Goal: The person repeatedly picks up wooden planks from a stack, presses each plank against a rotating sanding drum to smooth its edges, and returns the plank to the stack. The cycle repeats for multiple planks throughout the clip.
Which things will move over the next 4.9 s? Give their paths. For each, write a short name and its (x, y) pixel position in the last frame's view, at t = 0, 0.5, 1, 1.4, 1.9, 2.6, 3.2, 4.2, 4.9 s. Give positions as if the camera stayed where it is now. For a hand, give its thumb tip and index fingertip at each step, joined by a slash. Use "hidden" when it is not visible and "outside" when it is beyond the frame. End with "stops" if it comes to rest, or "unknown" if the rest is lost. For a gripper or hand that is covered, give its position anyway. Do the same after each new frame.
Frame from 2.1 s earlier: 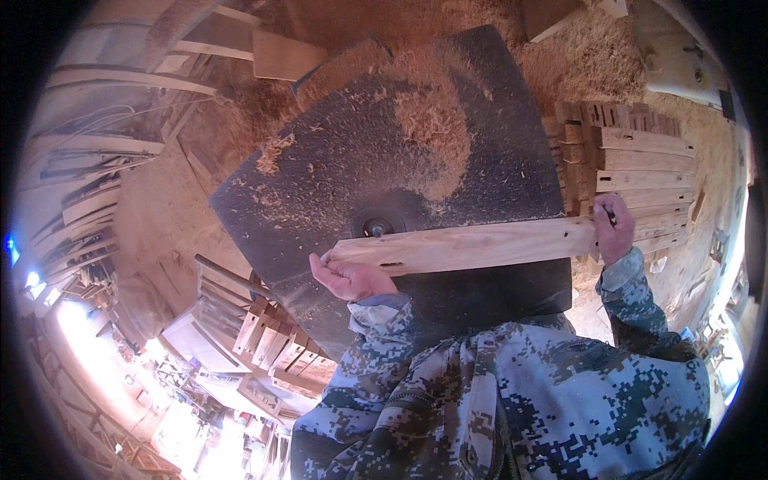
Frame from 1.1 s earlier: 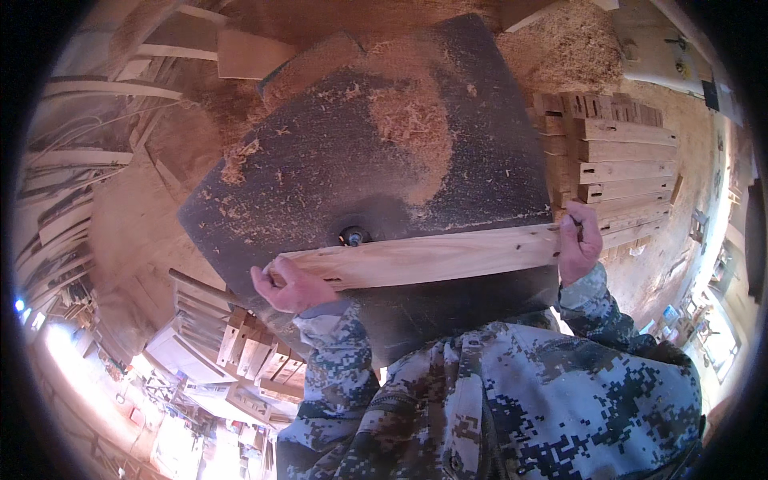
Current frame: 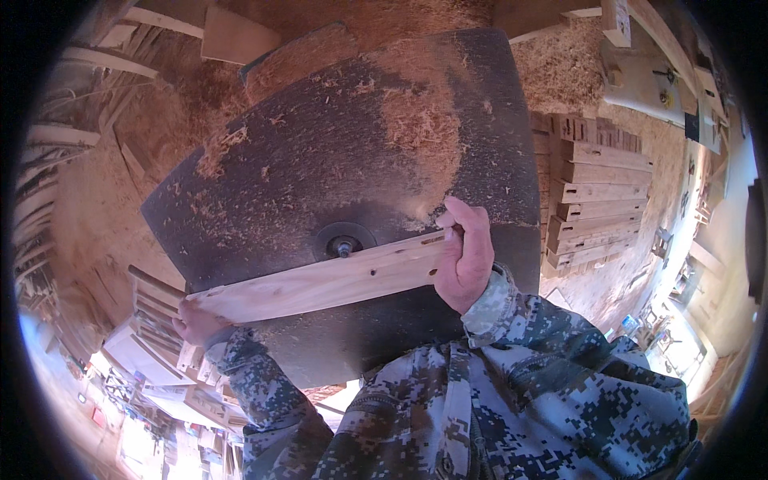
pale wooden plank with mortise slots: (322, 282) (290, 303) (284, 310) (278, 313) (293, 304) (398, 294) (424, 296) (464, 322) (539, 313)
left hand: (183, 300)/(181, 305) (193, 324)/(195, 319) (195, 339)/(197, 333) (193, 342)/(204, 331) (190, 323)/(196, 318) (247, 287)/(229, 290) (286, 314)/(259, 305) (354, 361)/(356, 337) (405, 344)/(405, 313)
right hand: (457, 238)/(449, 199) (403, 247)/(381, 210) (386, 254)/(360, 214) (375, 250)/(351, 218) (424, 238)/(410, 196) (508, 234)/(507, 216) (512, 233)/(513, 211) (506, 284)/(498, 249) (521, 279)/(514, 262)

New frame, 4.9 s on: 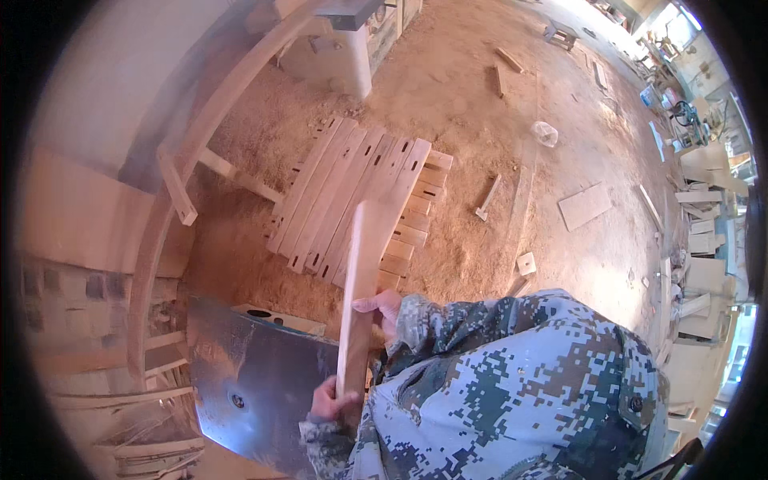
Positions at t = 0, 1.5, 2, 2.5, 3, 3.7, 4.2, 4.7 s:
pale wooden plank with mortise slots: (359, 306) (426, 196) stops
left hand: (355, 396)/(350, 379) (383, 416)/(370, 413) (419, 450)/(411, 458) (452, 460)/(456, 467) (448, 465)/(451, 471) (427, 469)/outside (420, 477)/outside (406, 465)/(399, 472)
right hand: (354, 296)/(349, 291) (420, 298)/(417, 295) (455, 286)/(453, 284) (388, 266)/(378, 263) (395, 284)/(382, 280) (413, 306)/(400, 298) (425, 312)/(412, 305) (429, 362)/(413, 351)

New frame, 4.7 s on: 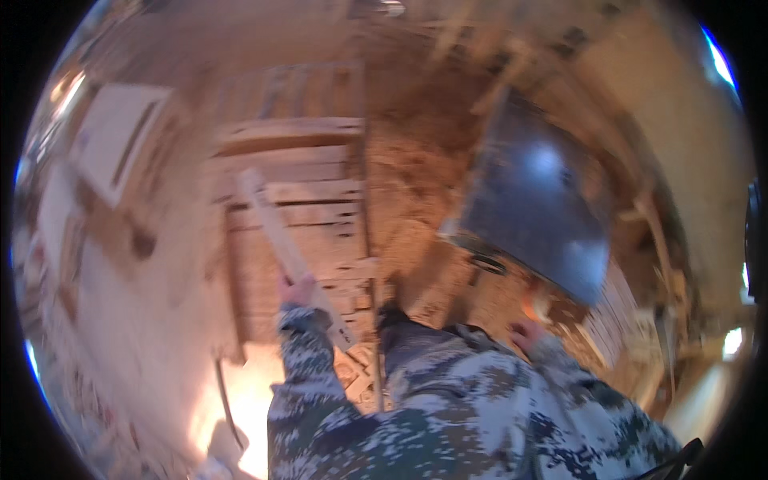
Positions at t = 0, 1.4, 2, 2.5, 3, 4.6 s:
pale wooden plank with mortise slots: (293, 258) (541, 235) (544, 234) (528, 260) (544, 286) (594, 281)
left hand: (309, 274)/(287, 257) (360, 331)/(346, 316) (362, 322)/(351, 307) (468, 247)/(456, 230) (521, 300)/(547, 280) (418, 343)/(419, 321)
right hand: (508, 337)/(509, 323) (515, 290)/(537, 254) (514, 286)/(527, 254) (471, 312)/(488, 273) (544, 325)/(562, 294) (548, 304)/(563, 280)

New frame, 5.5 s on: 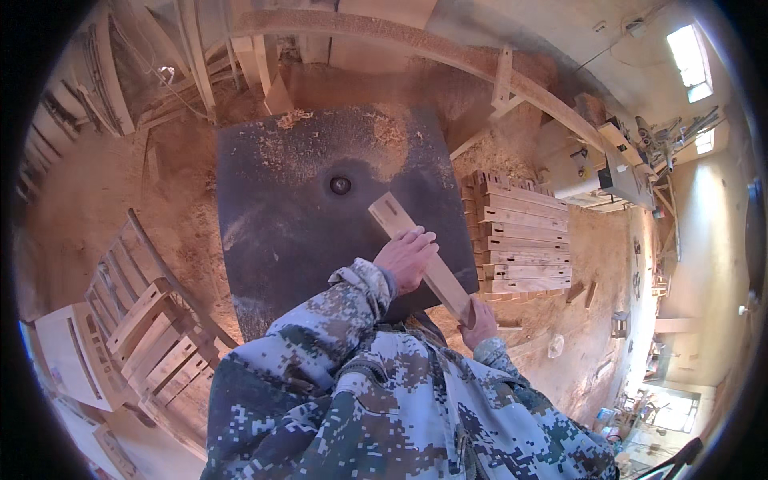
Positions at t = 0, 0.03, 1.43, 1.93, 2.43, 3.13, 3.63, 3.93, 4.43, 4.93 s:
pale wooden plank with mortise slots: (426, 263) (426, 262) (409, 261) (402, 269) (407, 274) (417, 273) (411, 270) (399, 272) (383, 281) (360, 273)
left hand: (425, 265)/(435, 247) (425, 261)/(433, 244) (403, 228)/(396, 227) (392, 233)/(384, 234) (405, 243)/(404, 235) (407, 239)/(404, 230) (403, 243)/(401, 233) (396, 246)/(391, 237) (380, 252)/(378, 243) (283, 228)/(274, 215)
right hand: (461, 327)/(473, 297) (460, 328)/(472, 298) (444, 329)/(455, 305) (444, 330)/(454, 306) (454, 341)/(459, 310) (454, 335)/(466, 318) (442, 336)/(451, 309) (437, 333)/(443, 305) (433, 343)/(439, 310) (438, 322)/(443, 299)

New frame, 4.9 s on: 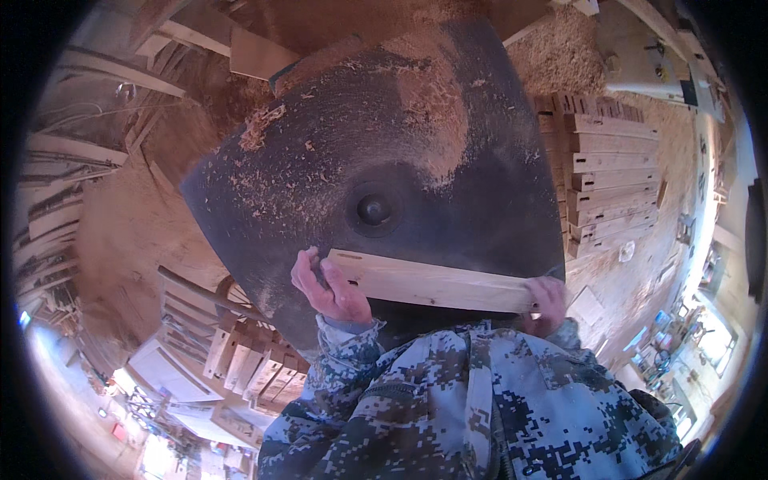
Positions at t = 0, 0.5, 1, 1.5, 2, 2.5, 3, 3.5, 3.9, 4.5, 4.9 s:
pale wooden plank with mortise slots: (434, 286) (442, 275) (441, 268) (434, 264) (394, 242) (344, 249) (336, 264) (333, 265) (339, 280) (330, 282) (303, 312)
left hand: (325, 265)/(306, 248) (313, 230)/(301, 220) (319, 217)/(307, 209) (310, 210)/(296, 202) (229, 210)/(229, 205) (192, 257)/(188, 250) (201, 296)/(205, 290) (210, 305)/(221, 300) (226, 325)/(236, 320) (225, 331)/(234, 326) (226, 359)/(238, 352)
right hand: (525, 308)/(530, 283) (544, 304)/(554, 284) (541, 306)/(552, 285) (532, 311)/(545, 284) (536, 259)/(536, 238) (481, 230)/(470, 192) (459, 210)/(439, 173) (452, 204)/(432, 167) (446, 216)/(422, 182) (421, 202)/(402, 179) (361, 264)/(330, 239)

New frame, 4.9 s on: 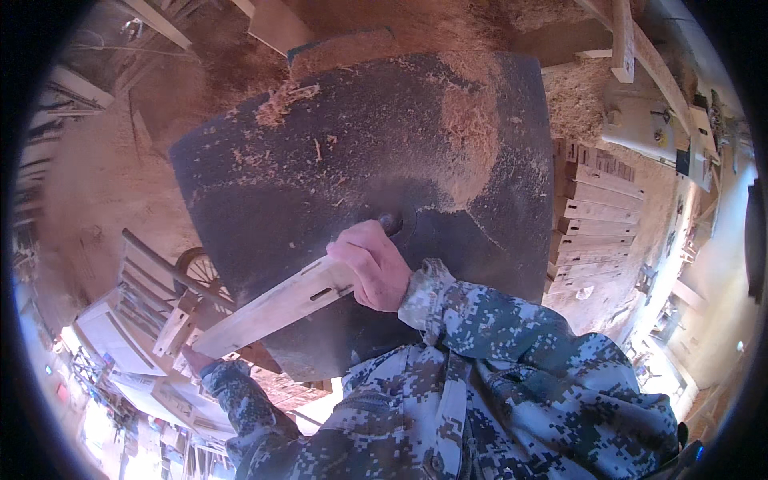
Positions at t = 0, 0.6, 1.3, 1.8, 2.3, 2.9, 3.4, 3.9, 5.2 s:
pale wooden plank with mortise slots: (276, 308) (323, 285) (323, 287) (323, 290) (320, 281) (293, 308) (267, 417) (349, 467) (483, 265)
left hand: (182, 342)/(194, 336) (184, 299)/(195, 301) (180, 305)/(192, 303) (188, 317)/(184, 313) (174, 305)/(180, 298) (197, 356)/(199, 349) (186, 451)/(156, 434) unknown
right hand: (357, 273)/(338, 245) (457, 216)/(453, 200) (463, 222)/(458, 196) (465, 228)/(457, 202) (463, 213)/(456, 186) (388, 242)/(375, 220) (404, 344)/(386, 336) (386, 461)/(376, 464) (513, 324)/(535, 310)

